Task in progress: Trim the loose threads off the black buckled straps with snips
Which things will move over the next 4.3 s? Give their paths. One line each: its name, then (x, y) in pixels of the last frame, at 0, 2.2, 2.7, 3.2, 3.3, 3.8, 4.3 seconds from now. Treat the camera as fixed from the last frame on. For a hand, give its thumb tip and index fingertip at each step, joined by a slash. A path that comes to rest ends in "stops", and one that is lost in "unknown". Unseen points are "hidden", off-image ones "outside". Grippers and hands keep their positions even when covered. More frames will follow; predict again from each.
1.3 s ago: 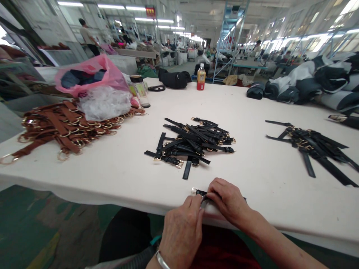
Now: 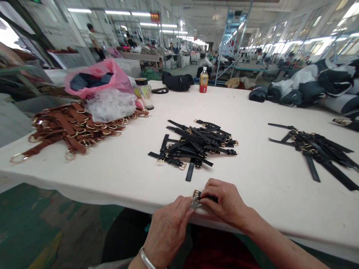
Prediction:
metal thread snips: (195, 202) hidden hidden (175, 198) (176, 196) (188, 193) (193, 188)
black buckled strap: (209, 197) (263, 156) hidden hidden hidden hidden hidden
black buckled strap: hidden hidden (222, 148) (213, 195) (204, 202) (210, 194) (210, 193)
right hand: (202, 200)/(202, 202) (265, 160)/(265, 157) (222, 150)/(219, 152) (224, 207)/(221, 205) (218, 213)/(215, 212) (208, 200)/(207, 188) (211, 195)/(213, 196)

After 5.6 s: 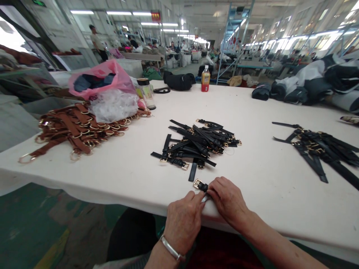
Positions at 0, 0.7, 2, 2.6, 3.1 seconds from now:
metal thread snips: (204, 198) (205, 199) (191, 196) (189, 192) (197, 194)
black buckled strap: (208, 188) (207, 188) (219, 200) (208, 186) (213, 191)
left hand: (202, 203)/(206, 199) (203, 202)/(205, 202) (190, 201)/(192, 196) (187, 197)/(190, 190) (194, 198)/(197, 193)
right hand: (209, 189)/(210, 194) (209, 190)/(211, 195) (232, 219)/(233, 227) (204, 186)/(204, 189) (209, 182)/(208, 186)

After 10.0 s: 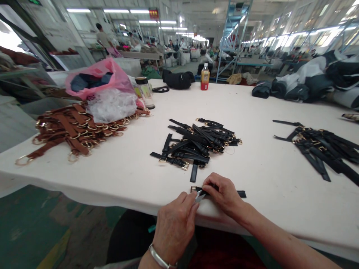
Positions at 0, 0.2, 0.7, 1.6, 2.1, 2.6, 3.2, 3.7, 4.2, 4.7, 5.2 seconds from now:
left hand: (195, 204)/(198, 194) (200, 202)/(203, 197) (199, 200)/(204, 199) (192, 204)/(196, 197) (202, 204)/(204, 198) (195, 197)/(197, 191) (191, 201)/(195, 193) (192, 200)/(195, 193) (193, 199)/(196, 195) (190, 204)/(196, 196) (193, 204)/(197, 203)
right hand: (205, 187)/(205, 191) (205, 186)/(207, 192) (205, 186)/(209, 193) (212, 196)/(206, 194) (213, 196)/(209, 194) (217, 198)/(210, 194) (215, 191)/(210, 194) (209, 191)/(208, 194) (207, 196)/(208, 199) (204, 187)/(205, 192) (204, 188)/(205, 194)

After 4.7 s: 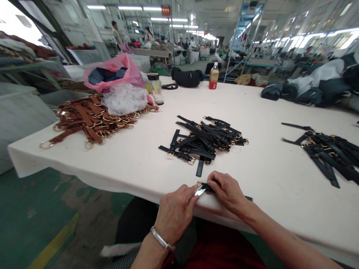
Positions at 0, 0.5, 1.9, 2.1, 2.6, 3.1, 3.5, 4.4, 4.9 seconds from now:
metal thread snips: (199, 192) (201, 192) (209, 193) (211, 194) (211, 197) (212, 197) (212, 193) (191, 180) (179, 173)
black buckled strap: (219, 191) (220, 191) (221, 189) (221, 188) (221, 189) (220, 190) (222, 190) (256, 169) (309, 154)
left hand: (196, 195)/(201, 189) (198, 196)/(201, 196) (206, 200)/(208, 195) (208, 199)/(209, 198) (210, 200)/(210, 202) (210, 199)/(211, 199) (210, 198)/(211, 200) (190, 184)/(191, 181) (182, 174)/(182, 173)
right hand: (210, 182)/(210, 186) (209, 183)/(210, 188) (217, 188)/(217, 194) (216, 188)/(218, 194) (215, 188)/(217, 193) (215, 188)/(217, 193) (217, 185)/(220, 192) (258, 174)/(255, 167) (198, 178)/(203, 168)

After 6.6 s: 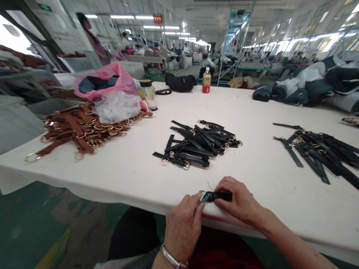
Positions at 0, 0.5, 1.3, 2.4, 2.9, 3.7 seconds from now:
metal thread snips: (203, 198) (204, 197) (195, 197) (208, 207) (208, 207) (196, 205)
black buckled strap: (222, 196) (222, 195) (220, 195) (216, 200) (217, 201) (214, 199)
left hand: (200, 205)/(203, 196) (201, 206)/(203, 196) (195, 201)/(197, 191) (205, 214)/(207, 208) (201, 216)/(207, 216) (193, 212)/(195, 211)
right hand: (220, 200)/(216, 197) (214, 193)/(214, 196) (213, 196)/(213, 195) (212, 194)/(214, 200) (214, 194)/(216, 201) (211, 201)/(207, 204)

